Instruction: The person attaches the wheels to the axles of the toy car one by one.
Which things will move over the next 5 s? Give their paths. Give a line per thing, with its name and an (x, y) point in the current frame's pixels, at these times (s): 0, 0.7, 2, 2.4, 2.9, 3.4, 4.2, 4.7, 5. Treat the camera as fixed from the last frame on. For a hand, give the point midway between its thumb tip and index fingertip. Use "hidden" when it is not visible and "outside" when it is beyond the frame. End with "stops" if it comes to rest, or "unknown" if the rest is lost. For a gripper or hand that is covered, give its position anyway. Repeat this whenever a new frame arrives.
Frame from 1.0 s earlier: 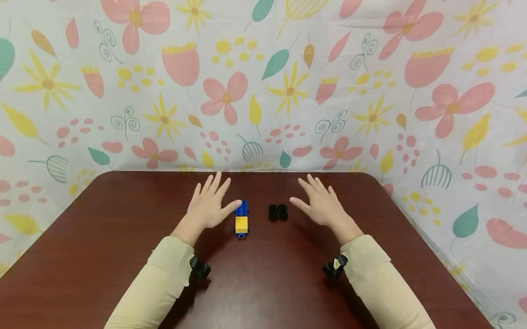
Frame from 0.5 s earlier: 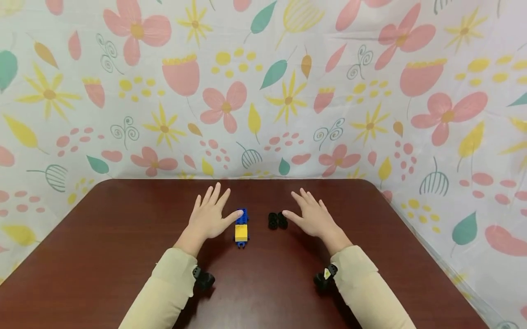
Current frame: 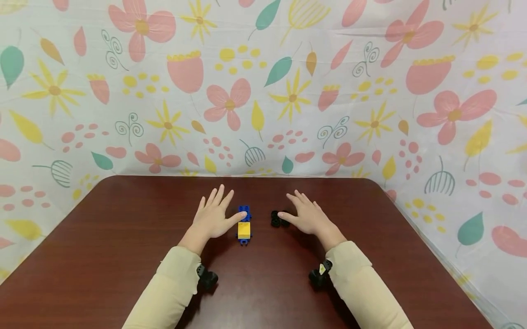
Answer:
blue and yellow toy car: (244, 226) (244, 226) (244, 224) (245, 224) (247, 222) (246, 219) (249, 219) (250, 214) (251, 212)
black toy wheel: (275, 215) (275, 215) (275, 215) (276, 214) (275, 214) (275, 208) (273, 203) (269, 202) (267, 202)
right hand: (291, 204) (287, 209) (285, 213) (284, 214) (283, 215) (281, 208) (279, 203) (276, 202) (274, 203)

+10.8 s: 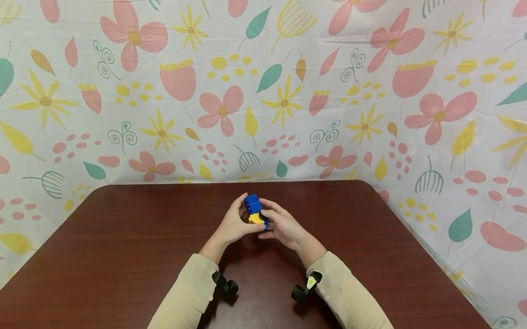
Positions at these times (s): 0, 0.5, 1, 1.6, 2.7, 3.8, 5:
blue and yellow toy car: (255, 212) (253, 212) (255, 217) (254, 221) (253, 223) (254, 223) (264, 227)
black toy wheel: (263, 215) (262, 215) (263, 220) (260, 224) (260, 223) (261, 225) (271, 231)
black toy wheel: (269, 229) (269, 229) (269, 229) (269, 229) (271, 226) (275, 214) (272, 209)
left hand: (263, 208) (262, 208) (263, 213) (262, 217) (261, 217) (262, 218) (273, 222)
right hand: (269, 204) (273, 204) (279, 210) (279, 220) (275, 227) (281, 214) (281, 207)

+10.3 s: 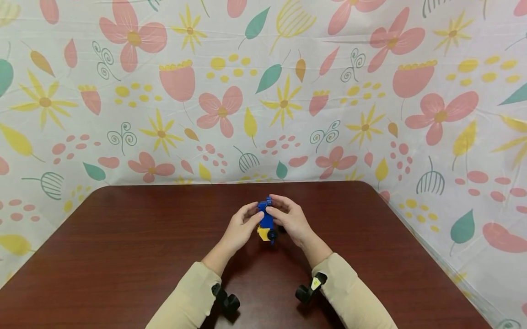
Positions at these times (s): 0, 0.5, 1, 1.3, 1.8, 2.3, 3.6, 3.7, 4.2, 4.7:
blue and yellow toy car: (266, 222) (262, 217) (258, 217) (256, 217) (258, 220) stops
black toy wheel: hidden hidden (260, 218) (260, 219) (266, 229) (266, 232) stops
right hand: (276, 201) (271, 205) (265, 209) (264, 210) (277, 203) (289, 210) (286, 221) (285, 220) (287, 224) (290, 224)

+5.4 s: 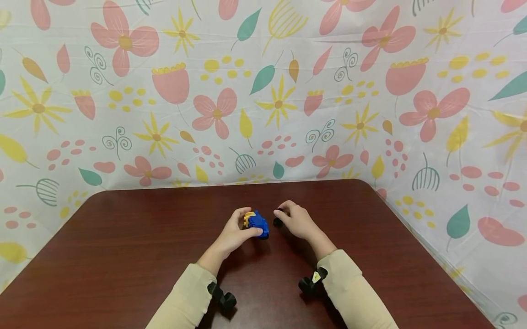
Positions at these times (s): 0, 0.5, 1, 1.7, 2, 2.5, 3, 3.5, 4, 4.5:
blue and yellow toy car: (256, 225) (257, 225) (258, 225) (259, 225) (260, 225) (263, 227) (265, 227) stops
black toy wheel: (285, 213) (283, 210) (278, 210) (264, 213) (264, 213) (265, 211) (267, 211) stops
left hand: (264, 218) (265, 219) (265, 219) (266, 218) (266, 218) (270, 220) (272, 221) (274, 222) stops
right hand: (285, 211) (283, 209) (281, 211) (271, 215) (271, 214) (273, 211) stops

